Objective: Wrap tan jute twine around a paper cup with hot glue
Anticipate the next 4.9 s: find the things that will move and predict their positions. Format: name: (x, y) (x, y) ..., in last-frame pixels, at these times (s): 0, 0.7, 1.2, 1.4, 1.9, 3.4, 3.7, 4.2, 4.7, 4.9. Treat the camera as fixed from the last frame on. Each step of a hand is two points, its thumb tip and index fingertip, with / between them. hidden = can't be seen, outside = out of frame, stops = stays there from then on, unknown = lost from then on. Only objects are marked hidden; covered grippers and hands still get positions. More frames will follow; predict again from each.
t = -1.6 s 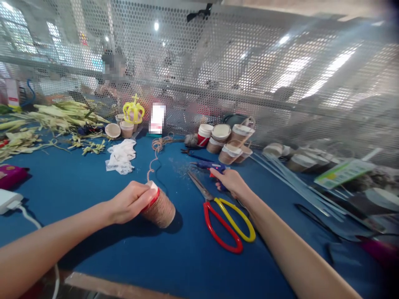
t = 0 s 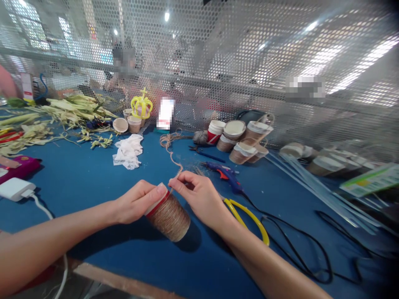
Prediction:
twine-wrapped paper cup: (169, 217) (169, 216) (169, 218) (168, 218) (170, 217) (172, 206) (171, 201) (169, 199) (165, 198) (165, 197)
blue hot glue gun: (226, 174) (226, 174) (226, 174) (226, 174) (226, 174) (226, 174) (225, 171) (237, 164) (215, 210) (212, 213)
tan jute twine: (175, 163) (176, 162) (174, 162) (173, 163) (170, 163) (166, 157) stops
left hand: (166, 186)/(157, 213) (165, 185)/(151, 209) (163, 191)/(147, 212) (163, 190)/(147, 213) (160, 191)/(145, 212) (170, 189)/(172, 202) (170, 192)/(170, 204) (170, 186)/(173, 197) (168, 182)/(176, 192) (168, 182)/(177, 191)
right hand: (170, 179)/(173, 190) (173, 178)/(176, 190) (169, 182)/(172, 193) (168, 183)/(172, 195) (169, 179)/(169, 190) (184, 198)/(189, 177) (225, 175)/(228, 176) (226, 175)/(227, 177) (202, 215)/(207, 225) (201, 217)/(204, 223)

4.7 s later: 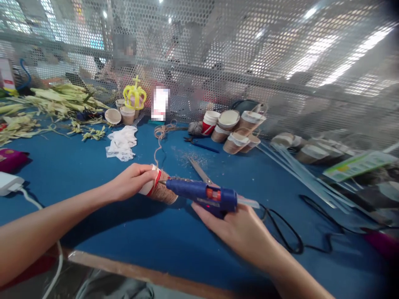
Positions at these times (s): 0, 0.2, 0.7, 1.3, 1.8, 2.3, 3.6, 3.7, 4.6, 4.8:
blue hot glue gun: (207, 196) (204, 199) (203, 200) (204, 202) (208, 195) (208, 198) (207, 188) (207, 185) (209, 185) (207, 194)
left hand: (162, 172)/(170, 181) (162, 172)/(172, 180) (162, 172)/(172, 181) (162, 174)/(171, 183) (161, 175)/(170, 183) (162, 175)/(169, 185) stops
right hand: (195, 202)/(199, 210) (194, 204)/(197, 209) (195, 204)/(199, 211) (197, 205)/(196, 207) (200, 196)/(200, 205) (202, 199)/(199, 206) (202, 192)/(198, 197) (201, 190)/(197, 195) (201, 198)/(199, 204) (200, 198)/(201, 210)

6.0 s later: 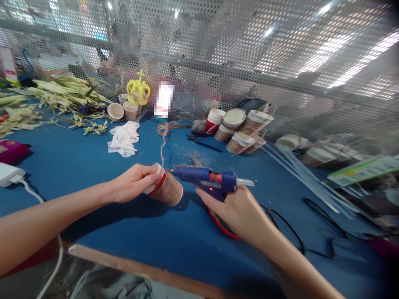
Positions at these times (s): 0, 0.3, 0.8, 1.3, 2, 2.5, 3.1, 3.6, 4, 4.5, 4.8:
twine-wrapped paper cup: (166, 188) (166, 188) (165, 187) (166, 188) (167, 195) (171, 201) (172, 200) (172, 200) (171, 194) (174, 173) (172, 177)
blue hot glue gun: (210, 179) (210, 174) (223, 154) (222, 160) stops
tan jute twine: (164, 144) (164, 144) (164, 144) (164, 144) (184, 147) (182, 149) (179, 151) (177, 153) (173, 147) (171, 139) (171, 139)
left hand: (163, 174)/(166, 187) (163, 174)/(165, 188) (162, 176)/(164, 190) (162, 178)/(160, 192) (165, 172)/(167, 185) (168, 180)/(169, 192) (166, 182)/(170, 193) (166, 184)/(170, 197) (165, 176)/(170, 188) (163, 176)/(163, 178) (160, 185)/(165, 178)
right hand: (198, 186)/(200, 195) (197, 186)/(205, 195) (218, 155)/(218, 162) unknown

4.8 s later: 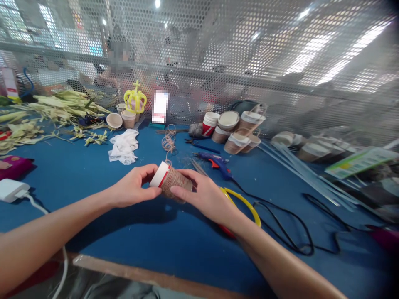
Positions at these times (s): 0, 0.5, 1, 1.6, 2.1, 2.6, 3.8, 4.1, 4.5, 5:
twine-wrapped paper cup: (173, 182) (172, 183) (172, 184) (164, 187) (169, 187) (163, 189) stops
blue hot glue gun: (218, 163) (218, 163) (218, 163) (218, 163) (218, 163) (215, 161) (207, 200) (204, 204) (203, 205) (207, 196)
left hand: (162, 190)/(165, 183) (163, 191)/(172, 182) (165, 190)/(171, 182) (163, 176)/(161, 183) (164, 178)/(160, 190) (163, 174)/(160, 188) (162, 173)/(157, 184) (162, 173)/(157, 184) (162, 173)/(156, 185) (163, 174)/(159, 187)
right hand: (172, 187)/(174, 172) (170, 192)/(173, 174) (169, 196)/(172, 174) (162, 204)/(166, 176) (166, 202)/(171, 177) (216, 164)/(219, 163) (196, 203)/(196, 212) (194, 207)/(197, 214) (194, 209)/(194, 214) (195, 203)/(196, 211)

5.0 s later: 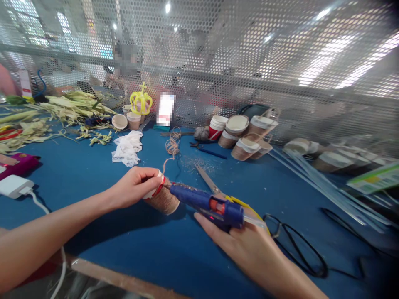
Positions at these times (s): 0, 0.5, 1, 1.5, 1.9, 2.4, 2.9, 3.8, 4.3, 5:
blue hot glue gun: (212, 206) (210, 212) (215, 204) (215, 206) (214, 204) (215, 201) (207, 215) (214, 201) (207, 214) (214, 197)
left hand: (165, 178)/(161, 192) (163, 179)/(163, 193) (163, 180)/(158, 195) (163, 180)/(161, 193) (162, 180)/(155, 193) (162, 180)/(152, 192) (162, 180)/(156, 192) (161, 181)/(152, 192) (160, 182)/(163, 193) (161, 179)/(156, 192)

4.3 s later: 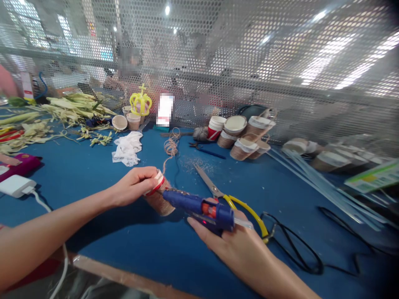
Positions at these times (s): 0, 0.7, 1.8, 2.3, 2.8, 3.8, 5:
blue hot glue gun: (204, 211) (211, 195) (199, 212) (199, 213) (241, 166) (227, 169) (227, 169)
left hand: (159, 181)/(162, 191) (160, 178)/(155, 191) (161, 177)/(161, 189) (160, 178)/(160, 188) (160, 174)/(156, 188) (160, 182)/(149, 195) (160, 172)/(153, 181)
right hand: (192, 215)/(192, 222) (196, 203)/(200, 213) (190, 216)/(192, 221) (190, 217)/(190, 221) (221, 173)/(223, 185) (159, 163)/(158, 172) (173, 158)/(175, 166)

